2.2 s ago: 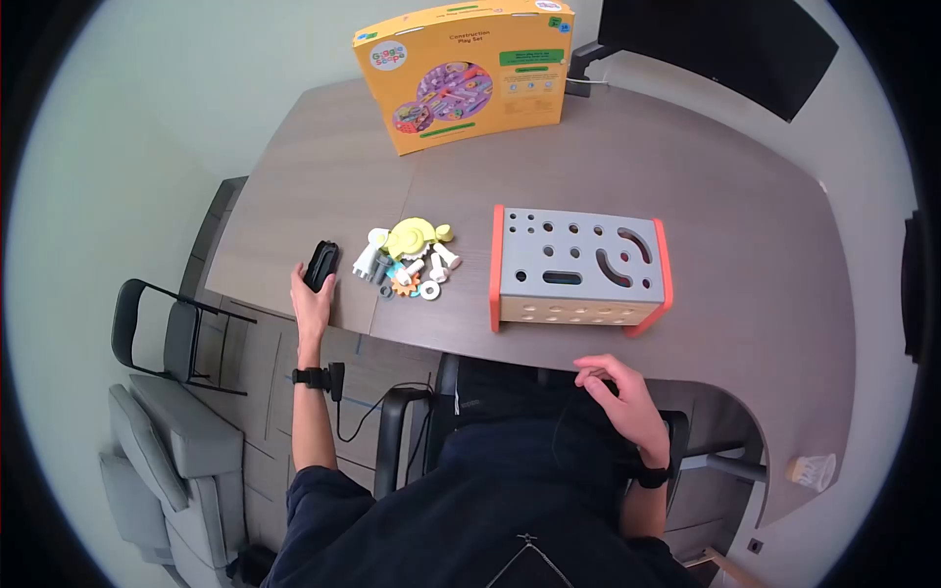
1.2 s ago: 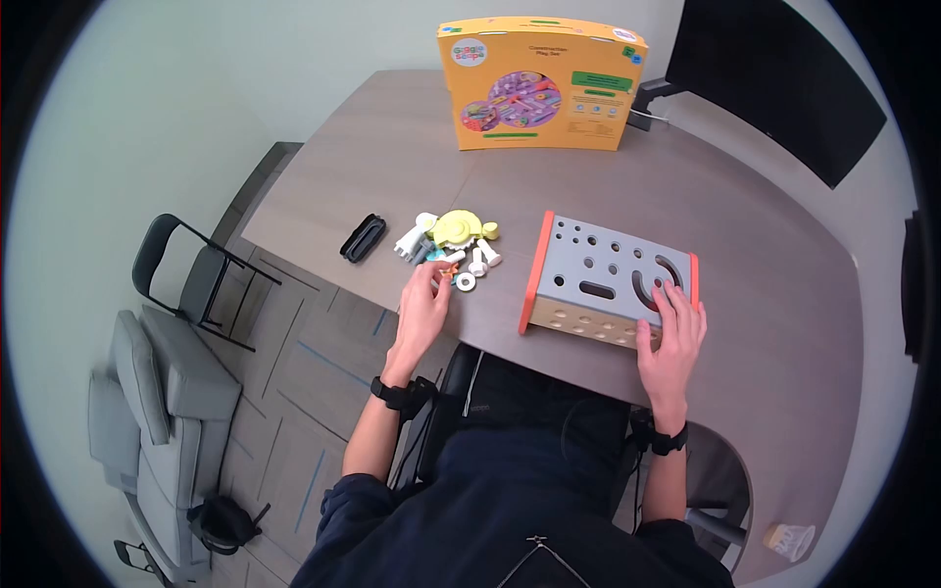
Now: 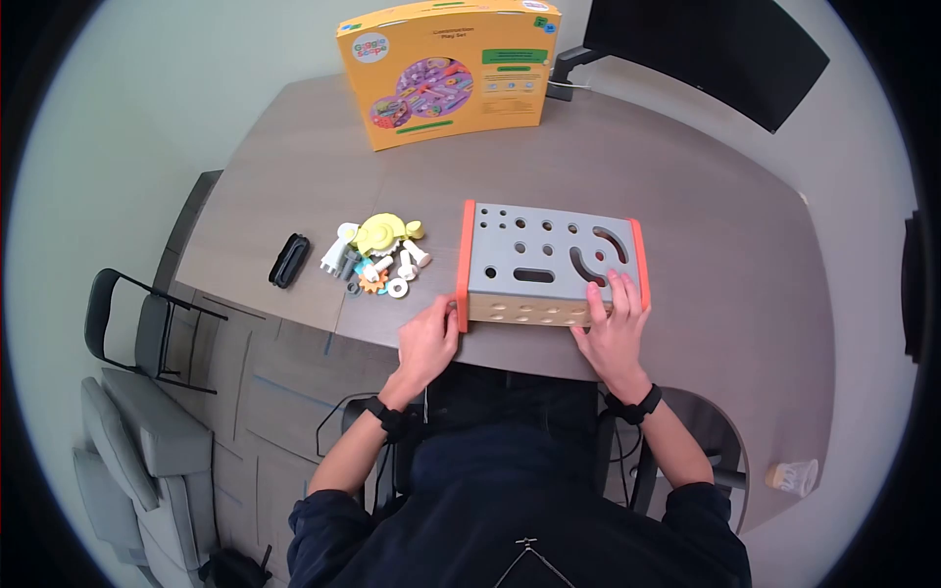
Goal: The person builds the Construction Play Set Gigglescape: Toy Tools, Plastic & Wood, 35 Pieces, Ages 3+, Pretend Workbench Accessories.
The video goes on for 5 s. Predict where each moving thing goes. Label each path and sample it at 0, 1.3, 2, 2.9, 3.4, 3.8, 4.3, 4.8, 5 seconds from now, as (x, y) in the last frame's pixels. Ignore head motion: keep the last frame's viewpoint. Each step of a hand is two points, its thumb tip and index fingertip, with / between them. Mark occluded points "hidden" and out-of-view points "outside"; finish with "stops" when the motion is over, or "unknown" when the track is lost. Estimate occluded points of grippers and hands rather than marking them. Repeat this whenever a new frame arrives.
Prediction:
wooden toy toolbox with red ends: (551, 268) (558, 270) (549, 290) (545, 289) (554, 288) stops
white toy nut: (397, 288) (397, 288) hidden hidden hidden hidden hidden (419, 301) (479, 341)
left hand: (452, 313)/(453, 301) (468, 328)/(449, 279) (443, 292)/(436, 266) (453, 262)/(450, 236) (471, 254)/(465, 239) (414, 280)/(409, 259) (403, 297)/(396, 273) (427, 316)/(408, 275) (479, 357)/(475, 322)
right hand: (576, 324)/(586, 285) (603, 326)/(626, 269) (627, 339)/(641, 252) (666, 297)/(624, 275) (660, 300)/(625, 282) (674, 326)/(684, 286) (602, 364)/(607, 339) (550, 353)/(546, 340) (505, 351)/(496, 339)

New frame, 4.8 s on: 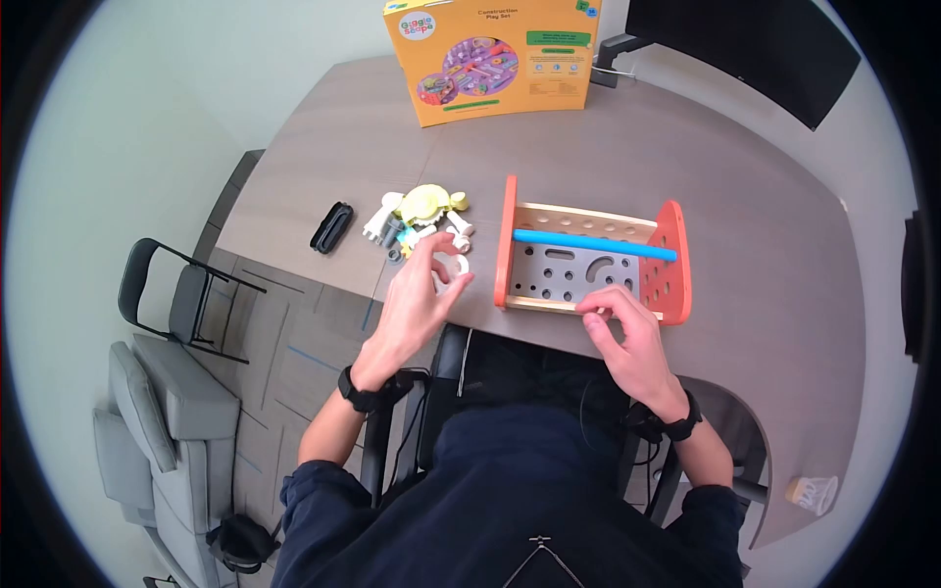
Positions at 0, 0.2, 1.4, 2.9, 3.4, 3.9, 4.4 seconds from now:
white toy nut: (459, 265) (516, 301) (550, 288) hidden hidden hidden hidden
white toy bolt: (459, 240) (459, 240) (456, 253) (493, 296) stops
left hand: (466, 280)/(449, 237) (515, 318)/(513, 276) (463, 263)/(453, 249) (480, 291)/(486, 290) (486, 301)/(487, 303) (478, 284)/(482, 299) (484, 291)/(483, 303)
right hand: (587, 320)/(584, 307) (541, 311)/(533, 301) (556, 295)/(560, 283) (526, 295)/(522, 279) (526, 299)/(528, 290) stops

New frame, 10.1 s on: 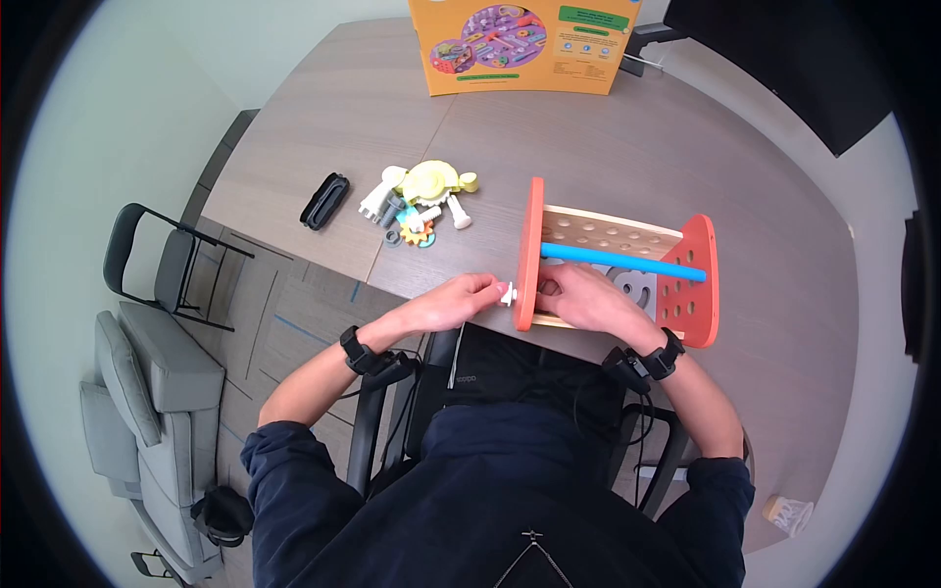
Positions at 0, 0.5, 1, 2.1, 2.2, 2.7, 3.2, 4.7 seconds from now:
white toy bolt: (509, 294) (510, 294) (510, 294) (511, 294) (511, 295) (512, 295) (512, 294) (530, 294)
left hand: (507, 294)/(501, 291) (507, 296)/(504, 293) (508, 289)/(504, 296) (507, 297)/(502, 295) (506, 301)/(501, 290) (507, 292)/(504, 292) (510, 296)/(503, 292) (513, 221)/(537, 243)
right hand: (532, 299)/(537, 289) (531, 299)/(536, 289) (531, 299)/(537, 291) (532, 295)/(535, 294) (532, 294)/(535, 296) (532, 293)/(535, 296) (532, 292)/(534, 296) (721, 269)/(679, 256)

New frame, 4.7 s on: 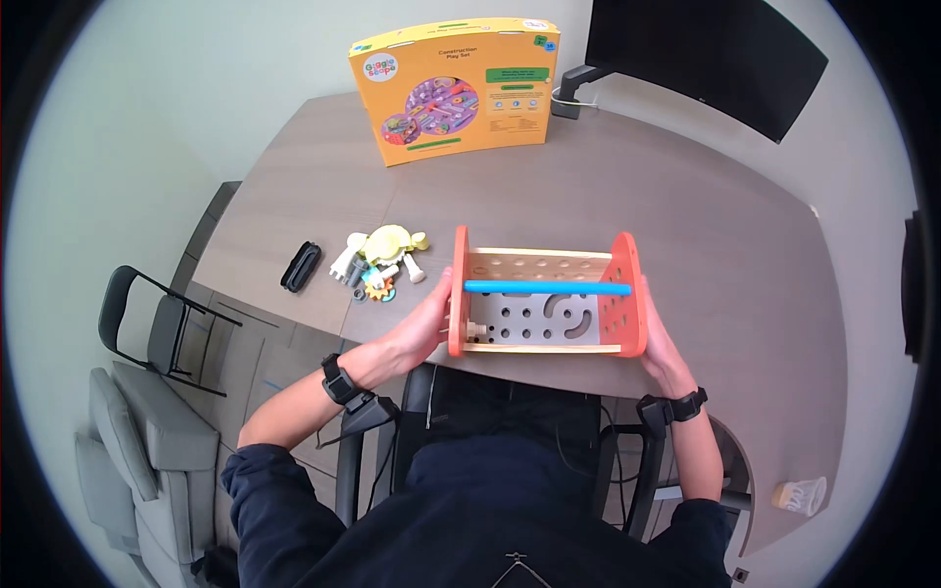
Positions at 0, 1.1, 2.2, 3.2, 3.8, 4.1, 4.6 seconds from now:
wooden toy toolbox with red ends: (547, 300) (552, 255) (545, 261) stops
white toy bolt: (478, 329) hidden (457, 226) stops
white toy bolt: (413, 268) (413, 268) (413, 268) (409, 265) (396, 318) (436, 341) (488, 350)
orange toy gear: (378, 290) (378, 290) (378, 290) (378, 282) (378, 292) (396, 300) (476, 339)
left hand: (448, 266)/(478, 284) (426, 241)/(460, 231) (437, 284)/(434, 254) (378, 290)/(359, 259) (381, 303)/(363, 270) (400, 319)/(384, 279) (466, 363)/(466, 324)
right hand: (648, 275)/(612, 274) (646, 313)/(660, 256) (624, 291)/(633, 262) (418, 291)/(410, 274) (404, 325)/(399, 312) (449, 351)/(440, 338) (501, 358)/(490, 341)

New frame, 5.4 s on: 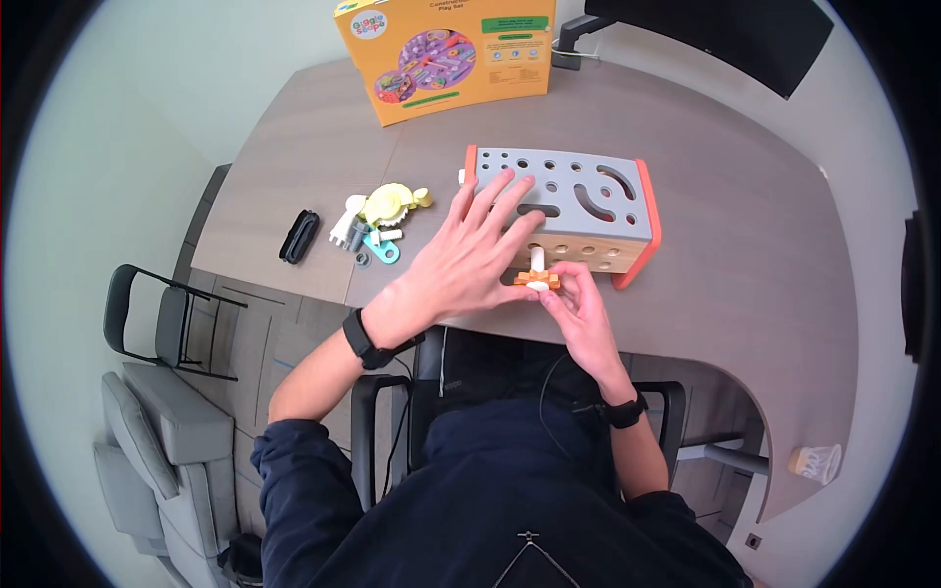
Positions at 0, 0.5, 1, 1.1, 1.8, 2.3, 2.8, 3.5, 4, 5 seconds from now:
wooden toy toolbox with red ends: (560, 213) (560, 213) (560, 221) (560, 220) (560, 221) (560, 220) (557, 219) (555, 219) (546, 187) (537, 282)
white toy bolt: (462, 176) (463, 175) (460, 186) (459, 186) (459, 186) (459, 186) (461, 184) (463, 181) (506, 79) (513, 229)
white toy bolt: (538, 270) (535, 264) (534, 272) (535, 272) (533, 272) (534, 270) (531, 266) (532, 266) (606, 167) (569, 267)
orange toy gear: (537, 279) (535, 270) (535, 268) (536, 266) (534, 266) (534, 264) (533, 257) (532, 257) (592, 164) hidden
left hand: (536, 293)/(535, 215) (528, 281)/(524, 213) (530, 281)/(521, 232) (530, 280)/(521, 233) (530, 277)/(524, 230) (528, 276)/(520, 232) (475, 233)/(478, 193) (372, 262)/(375, 250) (420, 279)/(424, 257) (494, 313)/(486, 261)
right hand: (544, 292)/(547, 271) (541, 286)/(540, 261) (541, 284)/(539, 262) (542, 282)/(540, 260) (544, 280)/(547, 257) (543, 278)/(546, 256) (559, 285)/(573, 260) (578, 284)/(563, 228) (572, 244)/(627, 171) (589, 298)/(573, 308)

